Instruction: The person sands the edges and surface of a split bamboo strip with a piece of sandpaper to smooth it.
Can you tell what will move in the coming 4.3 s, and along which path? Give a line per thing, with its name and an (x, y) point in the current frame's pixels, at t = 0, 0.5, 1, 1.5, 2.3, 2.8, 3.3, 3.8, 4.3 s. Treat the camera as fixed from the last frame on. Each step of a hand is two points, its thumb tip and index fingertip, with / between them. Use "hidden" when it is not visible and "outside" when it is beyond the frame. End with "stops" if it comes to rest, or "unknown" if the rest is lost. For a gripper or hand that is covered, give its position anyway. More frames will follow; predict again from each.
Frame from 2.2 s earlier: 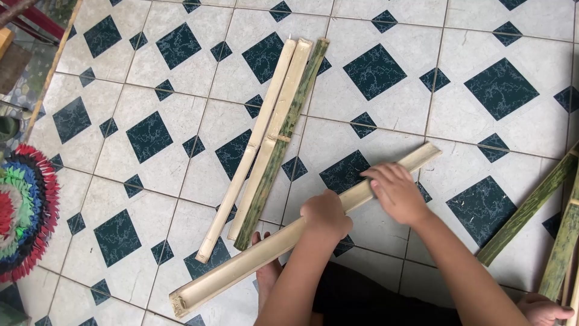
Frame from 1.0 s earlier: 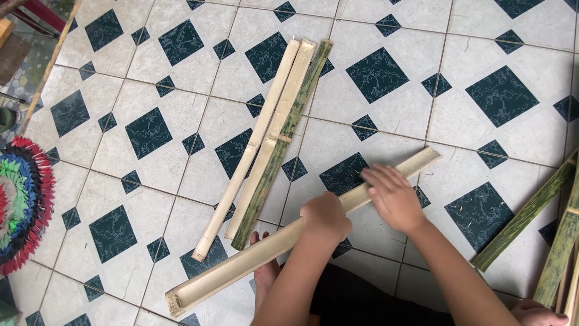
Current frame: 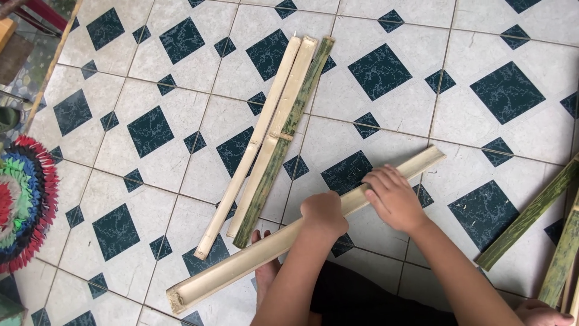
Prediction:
small dark sandpaper piece: (378, 184) (395, 172) (394, 172) (393, 171) (384, 180) (391, 179) (376, 184) (390, 174) (380, 181)
left hand: (335, 222)/(328, 209) (344, 228)/(332, 210) (346, 229)/(333, 210) (345, 225)/(334, 208) stops
right hand: (364, 189)/(363, 181) (384, 174)/(381, 169) (367, 189)/(361, 180) (392, 168)/(379, 168) (377, 172)/(362, 173) (400, 160)/(378, 163) (365, 180)/(352, 179) (381, 173)/(382, 154) (366, 185)/(360, 169)

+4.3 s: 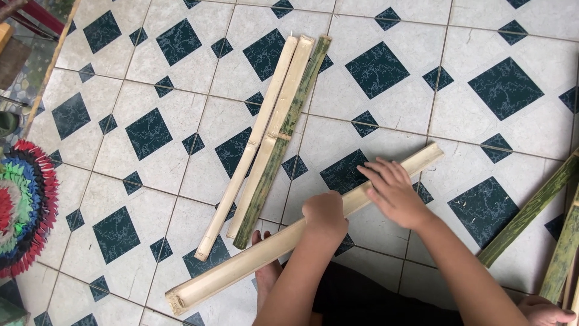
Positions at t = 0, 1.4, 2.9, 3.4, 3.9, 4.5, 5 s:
right hand: (365, 185)/(359, 168) (375, 173)/(371, 161) (360, 184)/(353, 169) (375, 174)/(371, 163) (371, 176)/(363, 168) (367, 179)/(361, 167) (371, 178)/(365, 177)

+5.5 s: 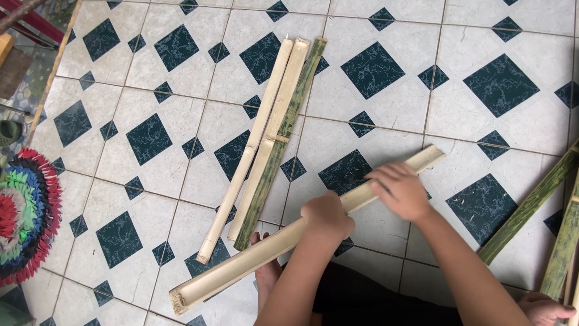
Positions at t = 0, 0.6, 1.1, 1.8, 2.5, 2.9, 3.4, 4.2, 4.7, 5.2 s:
small dark sandpaper piece: (384, 184) (381, 186) (390, 176) (377, 185) (393, 176) (392, 176) (392, 176) (391, 178) stops
right hand: (370, 180)/(368, 176) (369, 182)/(364, 184) (380, 167)/(376, 175) (364, 184)/(361, 185) (384, 171)/(377, 175) (385, 171)/(375, 175) (385, 171)/(375, 176) (380, 174)/(377, 173) stops

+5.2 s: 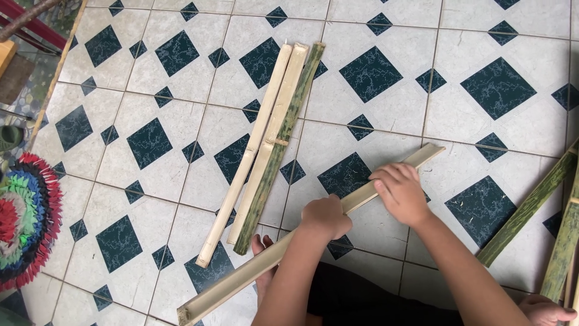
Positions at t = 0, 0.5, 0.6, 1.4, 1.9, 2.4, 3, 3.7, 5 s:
small dark sandpaper piece: (385, 181) (387, 178) (395, 176) (389, 177) (400, 174) (386, 179) (383, 183) (379, 188) (378, 185)
right hand: (374, 177)/(370, 179) (380, 171)/(370, 177) (385, 170)/(375, 174) (380, 172)/(371, 180) (392, 166)/(380, 168) (378, 174)/(367, 170) (372, 178)/(367, 182) (365, 184)/(362, 187) (365, 181)/(363, 180)

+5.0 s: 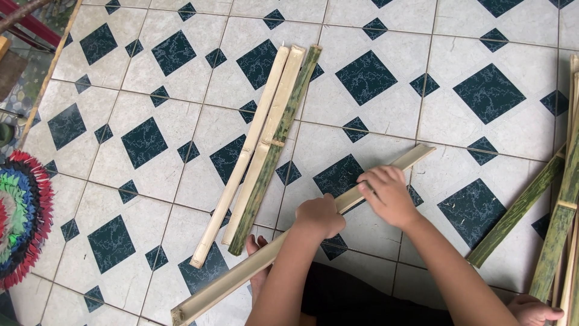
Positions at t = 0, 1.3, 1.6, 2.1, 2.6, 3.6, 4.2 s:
small dark sandpaper piece: (372, 185) (373, 184) (376, 182) (376, 184) (380, 179) stops
left hand: (333, 219)/(326, 209) (333, 221)/(326, 211) (337, 222)/(327, 211) (349, 225)/(328, 211) (352, 224)/(328, 212) (347, 220)/(328, 212) (346, 219)/(328, 212)
right hand: (360, 181)/(358, 180) (361, 177)/(358, 181) (364, 173)/(361, 181) (368, 176)/(358, 182) (373, 173)/(362, 180) (375, 172)/(368, 177) (375, 167)/(364, 173)

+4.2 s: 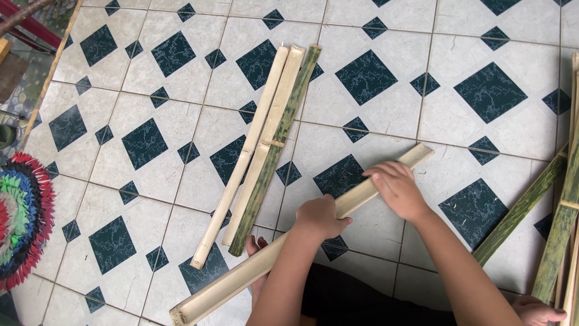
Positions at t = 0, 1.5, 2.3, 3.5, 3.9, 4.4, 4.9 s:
right hand: (375, 167)/(364, 172) (366, 175)/(362, 178) (377, 169)/(365, 175) (379, 171)/(376, 158) (371, 177)/(362, 164) (377, 170)/(366, 162) (371, 173)/(367, 169)

